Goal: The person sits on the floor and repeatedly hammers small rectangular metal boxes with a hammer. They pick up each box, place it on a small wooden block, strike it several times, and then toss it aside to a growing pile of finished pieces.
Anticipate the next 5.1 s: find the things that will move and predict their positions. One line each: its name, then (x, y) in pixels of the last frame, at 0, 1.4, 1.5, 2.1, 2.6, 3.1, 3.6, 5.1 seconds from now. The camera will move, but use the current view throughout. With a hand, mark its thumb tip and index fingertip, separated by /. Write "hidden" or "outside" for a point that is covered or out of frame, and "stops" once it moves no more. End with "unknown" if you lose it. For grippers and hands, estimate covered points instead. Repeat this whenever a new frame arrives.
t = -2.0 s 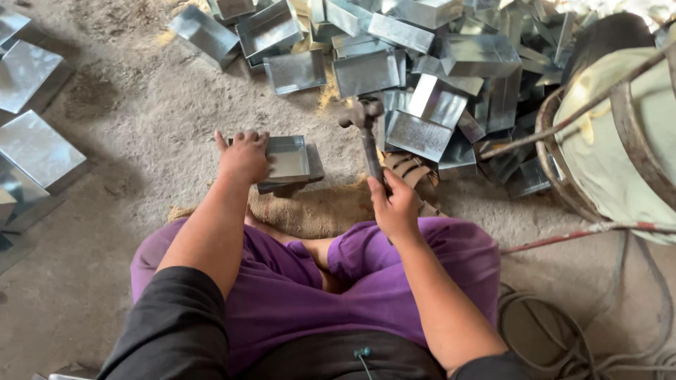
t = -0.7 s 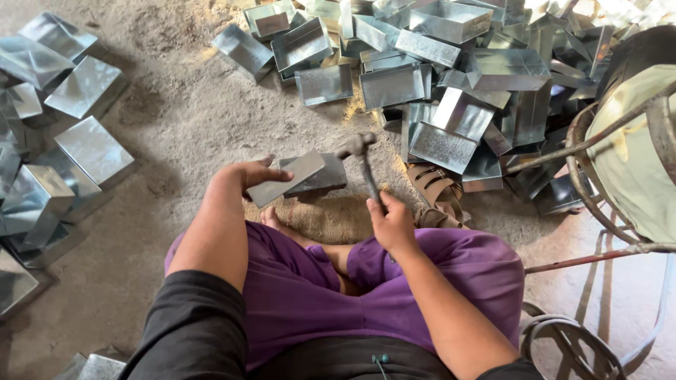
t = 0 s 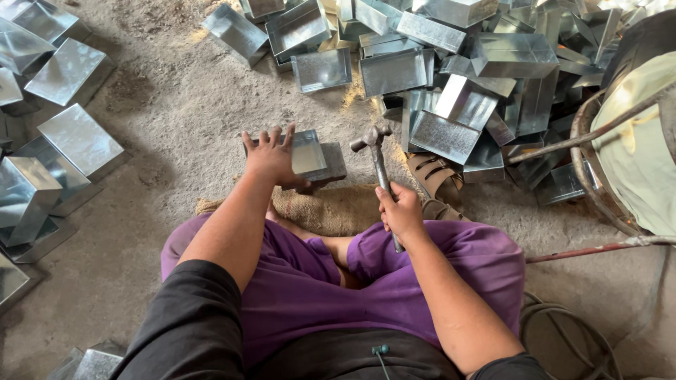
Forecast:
ball-peen hammer: (380, 169) (295, 188) (281, 196) (361, 199) (436, 219) (436, 219) (380, 195) (356, 196)
rectangular sheet-metal box: (294, 154) (303, 142) (301, 141) (303, 136) (333, 163) (533, 50) hidden hidden
left hand: (308, 187)/(291, 123) (279, 135)/(277, 134) (278, 135)/(277, 134) (278, 131)/(277, 127) (311, 149)/(309, 145) (306, 134)/(304, 130) (206, 154)/(191, 132) (133, 357)/(64, 342)
right hand: (377, 189)/(377, 198) (346, 209)/(348, 199) (337, 212)/(338, 202) (361, 207)/(360, 216) (360, 187)/(366, 175) (546, 80)/(503, 72) (380, 200)/(372, 188) (402, 165)/(392, 160)

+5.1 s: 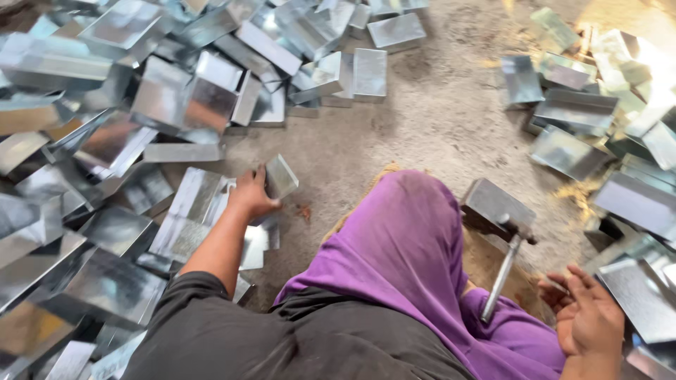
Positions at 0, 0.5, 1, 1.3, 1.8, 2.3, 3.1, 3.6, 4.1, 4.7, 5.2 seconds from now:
ball-peen hammer: (505, 264) (507, 279) (621, 261) (601, 237) (557, 235) outside (655, 251) (641, 254) (567, 235) (560, 241) (573, 263)
rectangular sheet-metal box: (278, 179) (499, 161) (477, 194) (476, 193) (477, 193) (512, 217) (479, 192) (482, 189) (479, 192) (462, 196) (483, 195)
left hand: (280, 206)/(266, 164) (483, 141)/(493, 129) (490, 188)/(491, 188) (490, 188)/(492, 190) (491, 189)/(495, 190) (502, 200)/(505, 194) (489, 183)/(500, 187) (482, 211)/(500, 169) (465, 215)/(495, 170) (476, 197)/(460, 166) (466, 217)/(493, 168)
right hand: (576, 280)/(570, 269) (509, 272)/(514, 272) (569, 281)/(604, 274) (557, 262)/(585, 251) (533, 260)/(554, 251) outside (595, 285)/(623, 282) (582, 289)/(608, 285) (537, 269)/(554, 261) (536, 265)/(555, 259) (537, 277)/(552, 274)

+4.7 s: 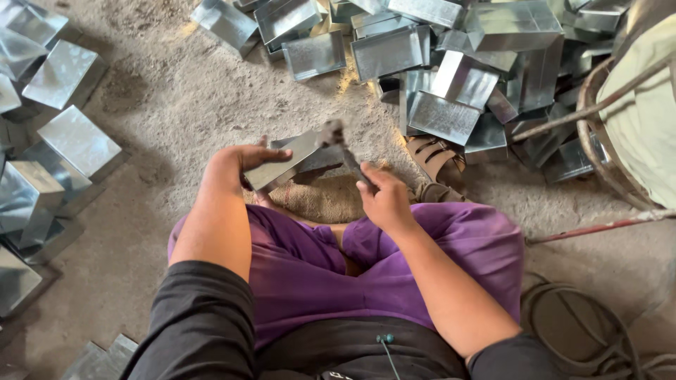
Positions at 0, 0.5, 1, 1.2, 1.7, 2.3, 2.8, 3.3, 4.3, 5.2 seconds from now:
ball-peen hammer: (350, 159) (380, 150) (343, 161) (366, 135) (377, 131) (371, 147) (364, 152) (374, 158) (385, 140) (383, 136)
rectangular sheet-metal box: (283, 161) (294, 147) (292, 145) (308, 131) (310, 127) (303, 131) (294, 148) (283, 150) (281, 150) (292, 157)
left hand: (289, 156)/(259, 137) (300, 176)/(278, 119) (301, 175)/(280, 120) (312, 166)/(284, 107) (317, 163)/(283, 110) (305, 170)/(283, 112) (293, 181)/(286, 120) (313, 147)/(286, 121) (293, 184)/(279, 120) (298, 191)/(294, 129)
right hand: (364, 176)/(369, 159) (379, 171)/(385, 158) (355, 176)/(356, 161) (375, 168)/(378, 152) (385, 166)/(392, 154) (378, 176)/(383, 159) (373, 179)/(378, 164) (375, 180)/(380, 165) (387, 175)/(394, 160) (376, 170)/(385, 162)

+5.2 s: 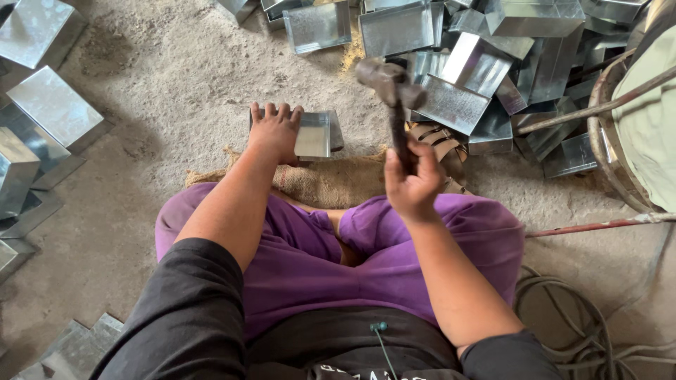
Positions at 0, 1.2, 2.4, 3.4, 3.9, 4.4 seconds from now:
ball-peen hammer: (397, 118) (362, 141) (367, 145) (373, 131) (345, 150) (377, 137)
rectangular sheet-metal box: (296, 134) (310, 102) (279, 147) (288, 123) (283, 125) (294, 132)
left hand: (301, 170)/(299, 105) (325, 147)/(287, 78) (288, 134)/(256, 112) (297, 157)/(274, 94) (298, 159)/(275, 98) (297, 122)/(274, 98)
right hand: (388, 153)/(397, 146) (372, 165)/(378, 147) (373, 168)/(378, 158) (376, 159)/(384, 142) (353, 167)/(356, 148) (378, 160)/(383, 146)

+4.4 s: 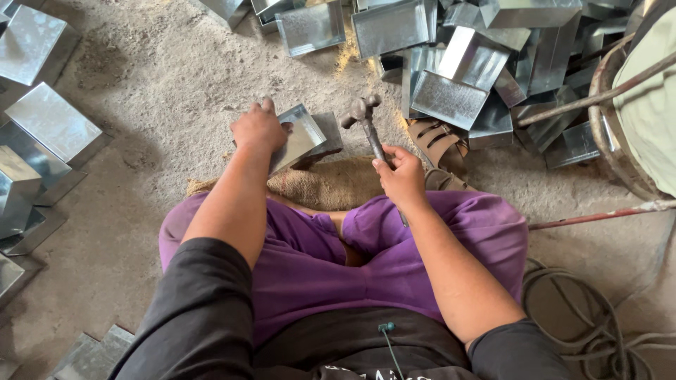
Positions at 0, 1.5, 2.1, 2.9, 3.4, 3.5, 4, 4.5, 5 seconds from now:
ball-peen hammer: (373, 138) (468, 101) (426, 130) (362, 135) (385, 134) (401, 115) (575, 100) (414, 38) (437, 93)
rectangular sheet-metal box: (289, 138) (288, 140) (278, 119) (281, 124) (304, 123) (312, 127) (329, 125) (328, 127) (324, 131)
left hand: (291, 128)/(268, 105) (264, 137)/(240, 82) (258, 121)/(254, 106) (281, 125)/(302, 90) (295, 103)/(297, 91) (300, 112)/(297, 100) (308, 123)/(306, 104) (309, 125)/(307, 106) (307, 130)/(304, 109)
right hand: (375, 162)/(380, 147) (449, 157)/(468, 137) (413, 177)/(430, 161) (370, 166)/(376, 152) (390, 163)/(398, 143) (405, 151)/(416, 126) (509, 112)/(510, 107) (413, 96)/(422, 67) (434, 141)/(445, 124)

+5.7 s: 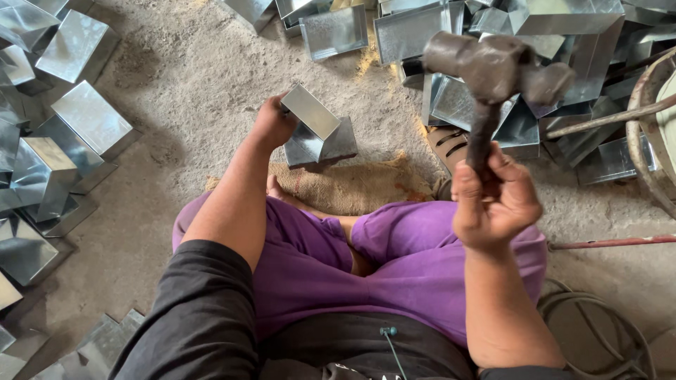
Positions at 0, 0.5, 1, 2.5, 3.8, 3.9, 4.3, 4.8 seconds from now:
ball-peen hammer: (486, 111) (387, 128) (394, 133) (342, 158) (347, 171) (348, 176) (383, 156) (388, 148)
rectangular sheet-metal box: (308, 125) (313, 122) (290, 148) (295, 106) hidden hidden hidden hidden
left hand: (297, 113)/(303, 103) (298, 110)/(305, 103) (293, 145)/(261, 107) (278, 100)/(250, 78) (271, 162)/(268, 135) (202, 178)/(196, 157) (134, 271)/(110, 267) (115, 345)/(83, 356)
right hand: (457, 170)/(472, 156) (395, 165)/(401, 149) (395, 163)/(403, 145) (354, 182)/(357, 163) (357, 193)/(355, 172) (357, 193)/(355, 175) (387, 175)/(389, 155) (390, 167)/(394, 147)

